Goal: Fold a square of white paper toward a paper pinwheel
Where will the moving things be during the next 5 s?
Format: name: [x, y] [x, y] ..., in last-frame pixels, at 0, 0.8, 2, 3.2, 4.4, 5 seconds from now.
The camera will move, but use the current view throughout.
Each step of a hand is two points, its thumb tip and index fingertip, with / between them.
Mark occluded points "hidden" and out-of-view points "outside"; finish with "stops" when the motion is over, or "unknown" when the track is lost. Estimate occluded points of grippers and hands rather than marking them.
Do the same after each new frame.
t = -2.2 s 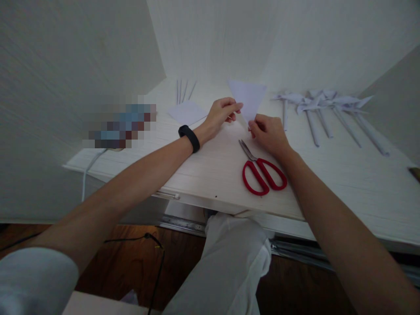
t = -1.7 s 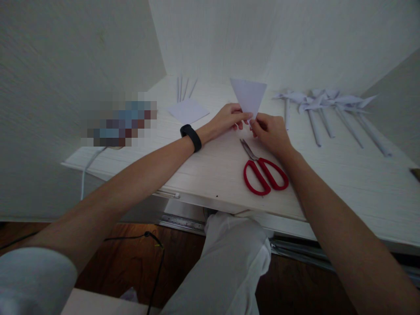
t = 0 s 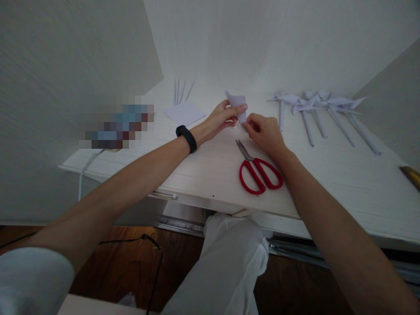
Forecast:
left hand: [247, 106]/[241, 106] [238, 116]/[244, 105] [241, 111]/[241, 107] [244, 113]/[244, 107] [244, 121]/[246, 115] [251, 110]/[250, 113]
right hand: [244, 125]/[248, 130] [244, 121]/[249, 130] [245, 119]/[248, 123] [254, 112]/[250, 103] [251, 119]/[238, 109] [255, 117]/[244, 105]

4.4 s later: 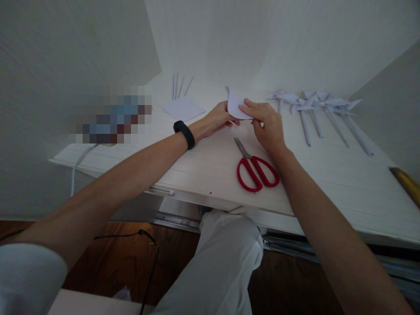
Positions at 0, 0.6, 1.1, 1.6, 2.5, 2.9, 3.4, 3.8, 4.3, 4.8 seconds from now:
creased white paper square: [238, 105] [241, 101] [254, 98] [256, 101] [246, 106] [243, 106] [244, 105] stops
left hand: [244, 118]/[246, 112] [252, 107]/[250, 110] [249, 120]/[248, 116] [246, 123]/[247, 119] [249, 119]/[249, 116] [251, 114]/[252, 112] [250, 116]/[249, 112] [245, 122]/[247, 114] stops
right hand: [252, 116]/[238, 106] [255, 114]/[244, 101] [258, 107]/[255, 111] [260, 104]/[257, 110] [260, 115]/[247, 98] [258, 116]/[243, 101] [256, 119]/[244, 99] [253, 120]/[245, 101] [252, 121]/[246, 101] [248, 121]/[242, 103]

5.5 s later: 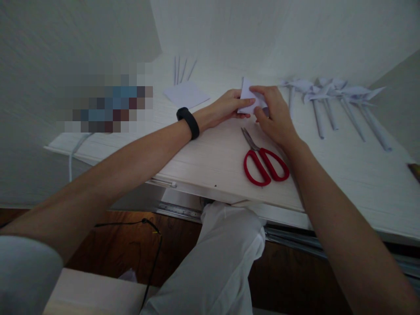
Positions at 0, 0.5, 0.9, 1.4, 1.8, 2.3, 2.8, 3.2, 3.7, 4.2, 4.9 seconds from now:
creased white paper square: [251, 96] [251, 96] [251, 96] [251, 97] [252, 97] [253, 95] [260, 95] stops
left hand: [254, 103]/[257, 103] [255, 110]/[257, 104] [256, 110]/[258, 103] [255, 110]/[258, 105] [254, 109]/[256, 105] [255, 109]/[258, 103] [253, 108]/[253, 105] [252, 101]/[249, 103] stops
right hand: [251, 107]/[248, 92] [253, 107]/[249, 92] [253, 108]/[248, 92] [251, 108]/[248, 94] [252, 108]/[248, 92] [259, 98]/[260, 85] [260, 98]/[259, 99] [262, 95]/[264, 102] [264, 98]/[269, 104] stops

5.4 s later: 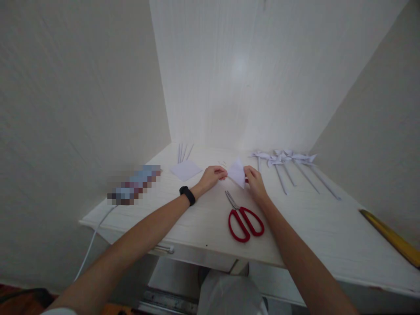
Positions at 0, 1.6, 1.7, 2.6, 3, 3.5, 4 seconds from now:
creased white paper square: [236, 172] [243, 176] [244, 176] [246, 175] [236, 165] [237, 171] [236, 172]
left hand: [228, 174]/[227, 175] [229, 186]/[239, 177] unknown
right hand: [244, 167]/[242, 172] [205, 202]/[190, 195] [210, 195]/[196, 186] [256, 163]/[249, 158] [239, 172]/[240, 168] [245, 171]/[243, 175] [244, 172]/[242, 175]

